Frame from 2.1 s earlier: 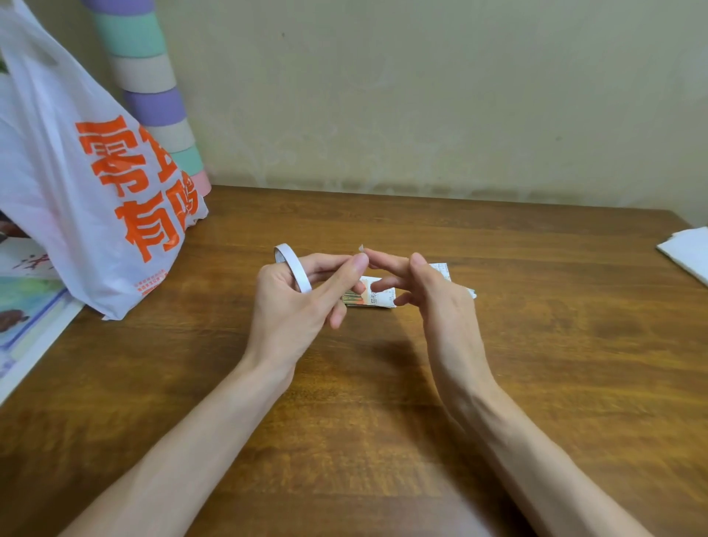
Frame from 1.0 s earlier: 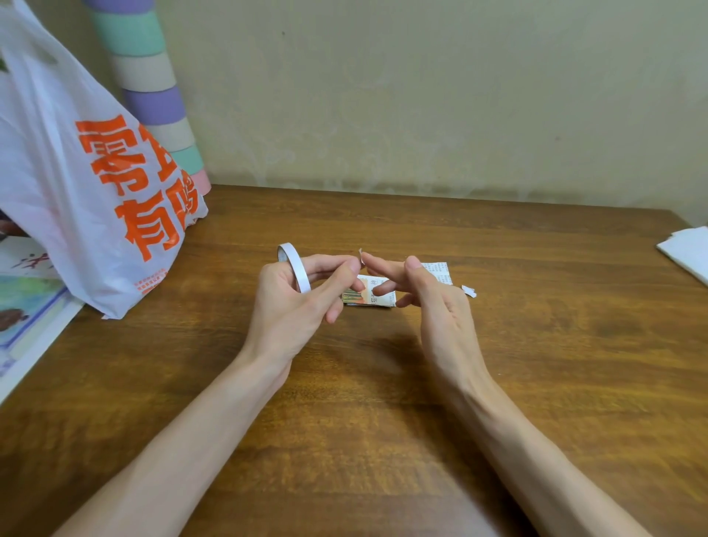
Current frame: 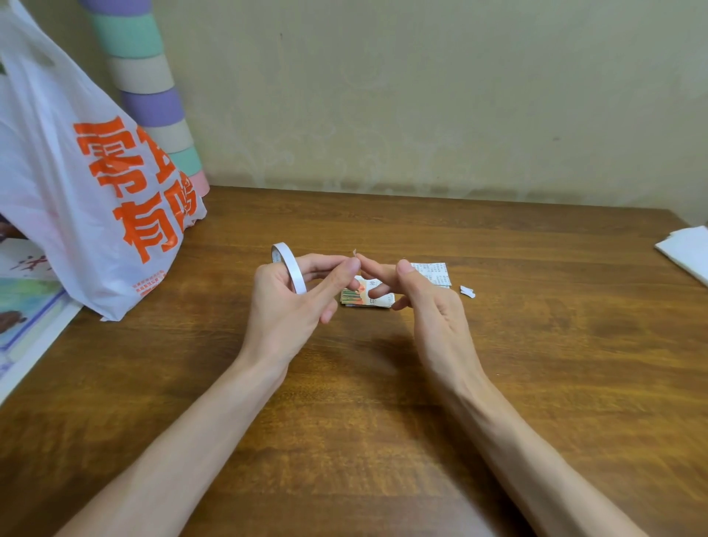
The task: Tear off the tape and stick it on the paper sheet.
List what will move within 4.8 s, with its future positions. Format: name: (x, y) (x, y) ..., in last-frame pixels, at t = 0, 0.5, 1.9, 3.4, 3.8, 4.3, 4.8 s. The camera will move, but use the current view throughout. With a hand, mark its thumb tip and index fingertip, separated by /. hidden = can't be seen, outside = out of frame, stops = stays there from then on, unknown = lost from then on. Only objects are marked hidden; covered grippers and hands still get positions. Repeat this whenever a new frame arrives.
white tape roll: (289, 267) (287, 265) (298, 269) (294, 268) (296, 269) (301, 270) (305, 274)
small piece of tape: (355, 254) (366, 274) (362, 263) (359, 260) (358, 263) (365, 268) (365, 265)
left hand: (349, 261)/(352, 263) (348, 261)/(352, 262) (362, 273)/(363, 273) (358, 271)/(356, 271) (357, 274)/(355, 277) (360, 279)/(359, 284) (366, 277)/(364, 283)
right hand: (406, 264)/(361, 260) (376, 287)/(373, 281) (400, 277)/(367, 270) (394, 280)/(365, 288) (392, 279)/(362, 281) (401, 274)/(367, 279) (402, 276)/(370, 272)

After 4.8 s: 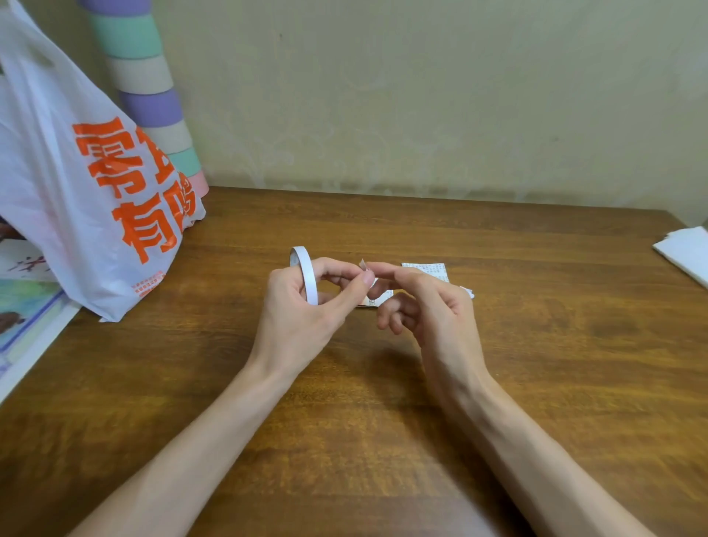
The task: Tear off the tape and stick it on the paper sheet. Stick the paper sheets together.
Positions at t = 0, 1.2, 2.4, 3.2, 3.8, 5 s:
white tape roll: (304, 275) (312, 279) (292, 275) (288, 275) (300, 278) (305, 291)
small piece of tape: (364, 266) (384, 254) (403, 258) (381, 255) (384, 268) hidden
newspaper square with green and brown pictures: (374, 297) (374, 297) (374, 297) (372, 290) (372, 312) (380, 341)
left hand: (366, 278)/(363, 283) (360, 281)/(367, 288) (333, 268)/(345, 269) (333, 269)/(340, 262) (356, 291)/(356, 292) (362, 323)/(361, 307)
right hand: (402, 276)/(369, 273) (383, 286)/(390, 260) (407, 291)/(408, 259) (392, 285)/(387, 253) (386, 301)/(387, 272) (386, 327)/(381, 283)

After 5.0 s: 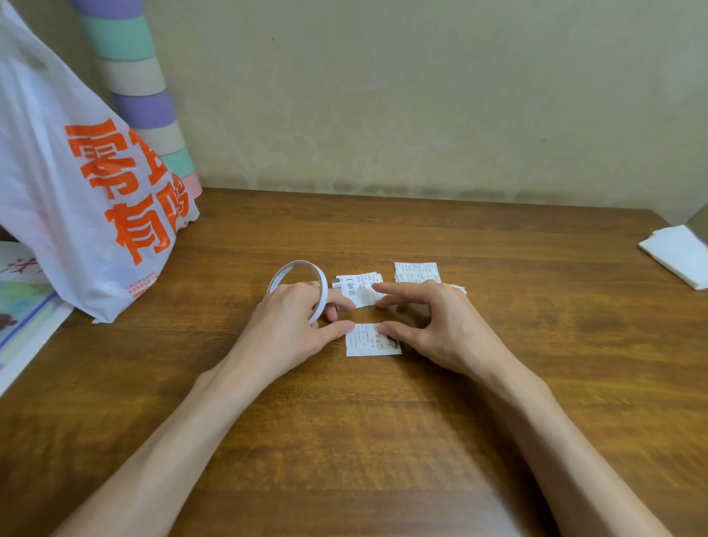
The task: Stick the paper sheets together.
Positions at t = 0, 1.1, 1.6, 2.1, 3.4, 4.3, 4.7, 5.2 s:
white tape roll: (299, 290) (310, 280) (304, 278) (295, 271) (308, 281) (299, 278) (306, 282) (309, 285)
small piece of tape: hidden (370, 295) (368, 291) (356, 285) (369, 290) (368, 321) (374, 332) hidden
left hand: (355, 322)/(354, 305) (365, 298)/(370, 289) (362, 294)/(365, 288) (347, 286)/(347, 286) (359, 289)/(360, 288) (347, 292)/(354, 277) (351, 303)/(360, 280) (351, 310)/(363, 288)
right hand: (379, 325)/(374, 281) (385, 293)/(368, 306) (386, 289)/(366, 298) (382, 286)/(358, 293) (375, 288)/(376, 298) (382, 293)/(376, 323) (381, 305)/(379, 334) (378, 306)/(378, 336)

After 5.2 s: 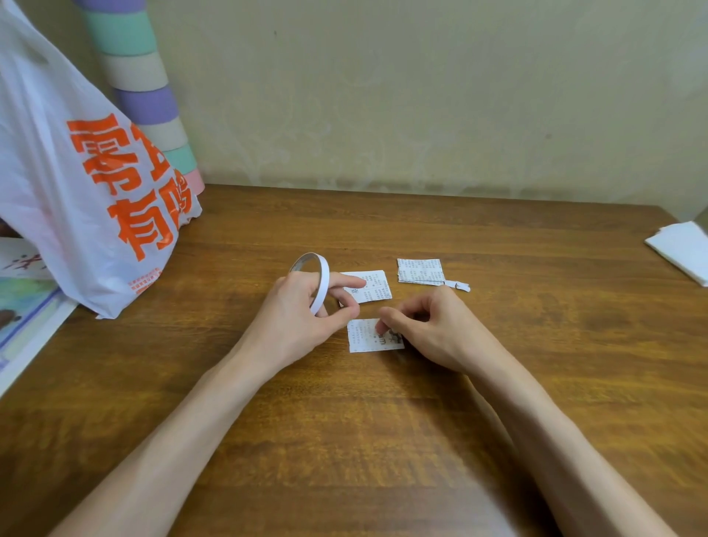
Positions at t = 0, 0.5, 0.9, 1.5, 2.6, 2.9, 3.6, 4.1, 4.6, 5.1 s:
white tape roll: (312, 281) (319, 294) (317, 293) (307, 293) (307, 293) (309, 295) (308, 297) (305, 296) (288, 284) (281, 262)
newspaper square with green and brown pictures: (376, 335) (376, 336) (376, 335) (377, 335) (371, 335) (372, 336) (371, 336) (370, 337) (369, 349) (369, 349)
left hand: (354, 306)/(366, 285) (369, 323)/(367, 309) (373, 324)/(371, 300) (374, 321)/(366, 301) (373, 321)/(366, 303) (375, 333)/(371, 320) (371, 342)/(368, 307) (370, 343)/(361, 306) (351, 309)/(339, 294) (336, 273)/(336, 266)
right hand: (381, 303)/(381, 333) (381, 304)/(380, 334) (381, 303)/(382, 334) (392, 305)/(401, 331) (376, 326)/(386, 319) (374, 324)/(386, 321) (365, 328)/(383, 314) (380, 318)/(384, 305) (382, 287)/(385, 291) (375, 285)/(378, 285)

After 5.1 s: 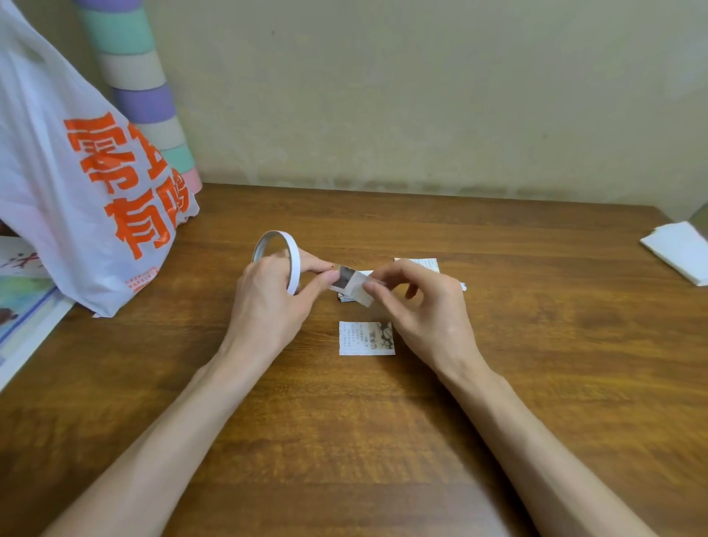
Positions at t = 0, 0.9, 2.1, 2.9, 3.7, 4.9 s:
white tape roll: (278, 261) (297, 272) (288, 274) (288, 274) (305, 286) (305, 296)
newspaper square with gray and orange picture: (354, 285) (368, 303) (371, 330) (367, 335) stops
left hand: (333, 272)/(333, 265) (354, 286)/(348, 294) (337, 287)/(340, 289) (336, 294)/(339, 285) (349, 324)/(351, 308) (357, 351)/(360, 314)
right hand: (371, 283)/(375, 283) (382, 286)/(375, 287) (385, 310)/(386, 316) (380, 316)/(377, 318) (379, 316)/(375, 318) (348, 328)/(362, 301)

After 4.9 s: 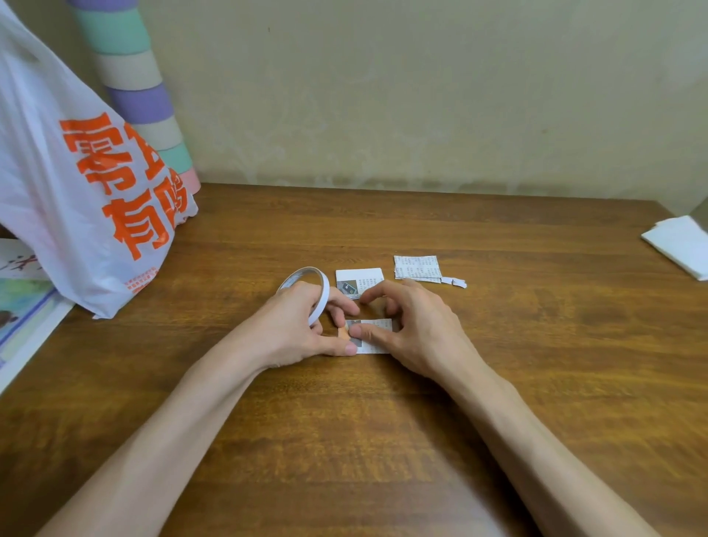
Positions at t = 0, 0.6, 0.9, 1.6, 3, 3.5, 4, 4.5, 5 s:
white tape roll: (304, 295) (304, 294) (303, 294) (313, 283) (308, 275) (308, 274) (307, 272) (292, 270) (300, 274)
newspaper square with gray and orange picture: (366, 337) (367, 336) (366, 335) (370, 294) (359, 286) (362, 281) (357, 282) (361, 265) (414, 261)
left hand: (358, 349)/(360, 313) (358, 348)/(356, 318) (355, 349)/(357, 308) (358, 285)/(356, 307) (351, 277)/(330, 310) (353, 273)/(341, 308) (340, 264)/(335, 313) (337, 266)/(341, 278) (337, 264)/(353, 278)
right hand: (348, 327)/(362, 300) (383, 323)/(386, 320) (380, 319)/(388, 324) (370, 287)/(374, 297) (364, 285)/(364, 293) (371, 280)/(373, 299) (371, 283)/(365, 298) (383, 276)/(384, 284) (442, 258)/(438, 263)

